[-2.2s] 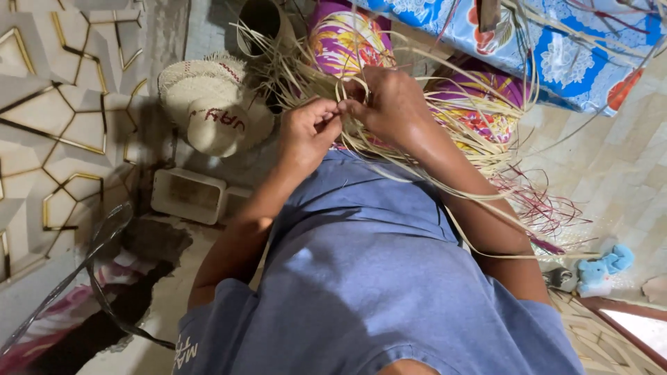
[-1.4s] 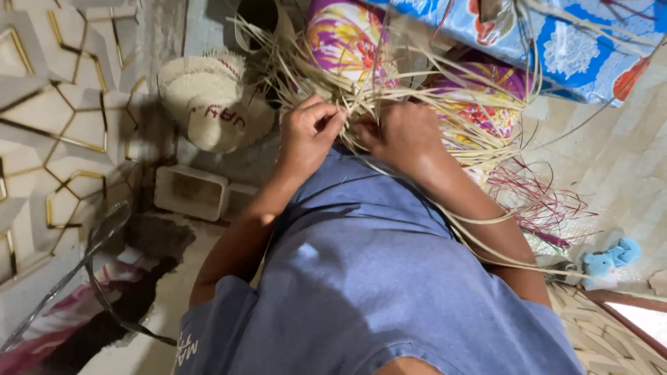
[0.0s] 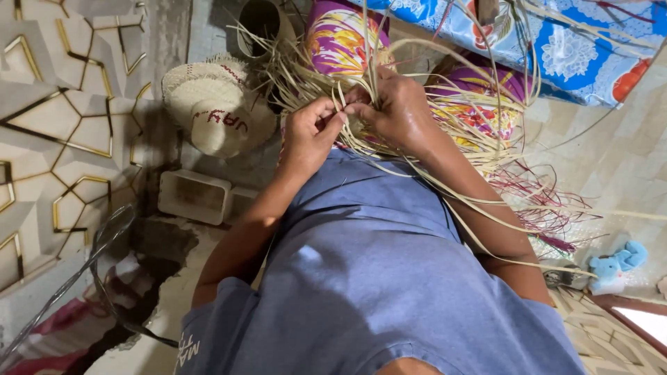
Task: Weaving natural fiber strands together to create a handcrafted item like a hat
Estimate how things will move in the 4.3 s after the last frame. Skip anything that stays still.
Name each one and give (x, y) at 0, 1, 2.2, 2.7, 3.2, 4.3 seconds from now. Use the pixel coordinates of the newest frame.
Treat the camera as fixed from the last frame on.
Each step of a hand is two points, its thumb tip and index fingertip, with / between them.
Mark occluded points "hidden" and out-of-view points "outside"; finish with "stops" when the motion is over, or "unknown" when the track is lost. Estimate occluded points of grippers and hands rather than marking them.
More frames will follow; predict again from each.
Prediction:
left hand: (344, 114)/(338, 124) (350, 117)/(342, 127) (347, 113)/(338, 118) (351, 103)/(338, 113) (356, 103)/(339, 112) (304, 58)/(303, 82)
right hand: (348, 109)/(359, 98) (364, 130)/(372, 128) (361, 111)/(367, 106) (361, 126)/(369, 121) outside (352, 147)/(360, 144)

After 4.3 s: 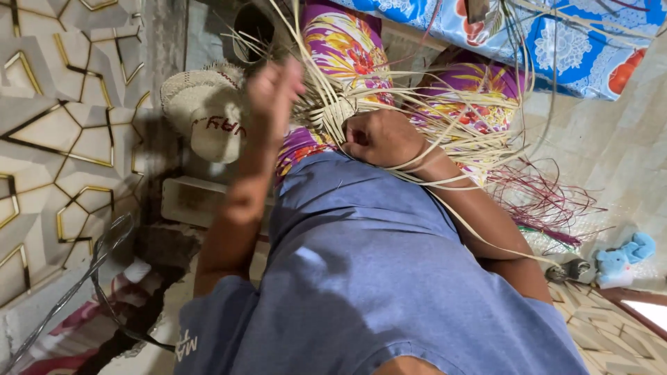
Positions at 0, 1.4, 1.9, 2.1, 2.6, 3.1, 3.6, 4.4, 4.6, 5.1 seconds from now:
left hand: (293, 61)/(293, 85) (345, 101)/(328, 119) (352, 92)/(337, 113) (347, 101)/(337, 115) (305, 110)/(297, 115) (328, 113)/(323, 115) (303, 114)/(308, 119) (321, 105)/(325, 106) (320, 109)/(320, 105) (312, 116)/(314, 112)
right hand: (346, 147)/(354, 144) (346, 96)/(350, 100) (260, 126)/(269, 140) (270, 134)/(284, 134) (334, 124)/(355, 140) (328, 125)/(352, 152) (326, 124)/(350, 149) (325, 131)/(346, 148) stops

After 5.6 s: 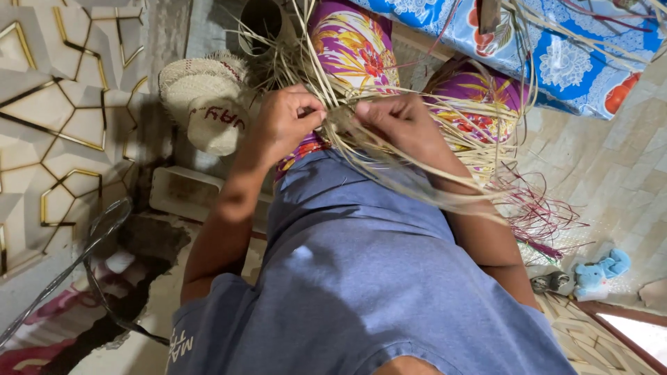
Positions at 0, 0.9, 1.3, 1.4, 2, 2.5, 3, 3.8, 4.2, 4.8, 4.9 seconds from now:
partly woven straw piece with loose strands: (340, 119) (339, 116) (334, 123) (338, 122) (348, 116) (358, 116) (355, 117) (353, 100) (336, 116) stops
left hand: (323, 118)/(326, 114) (325, 126)/(327, 124) (324, 123)/(325, 118) (327, 121)/(326, 124) (323, 116)/(326, 115) (331, 115)/(336, 114) (328, 114)/(333, 109) (343, 93)/(339, 93) (327, 111)/(334, 112) stops
right hand: (358, 109)/(358, 129) (334, 113)/(335, 106) (336, 133)/(347, 130) (337, 136)/(349, 133) (350, 116)/(356, 117) (356, 114)/(362, 109) (352, 105)/(365, 111) (352, 116)/(374, 117) (341, 72)/(348, 81) (341, 101)/(358, 99) (347, 107)/(353, 97)

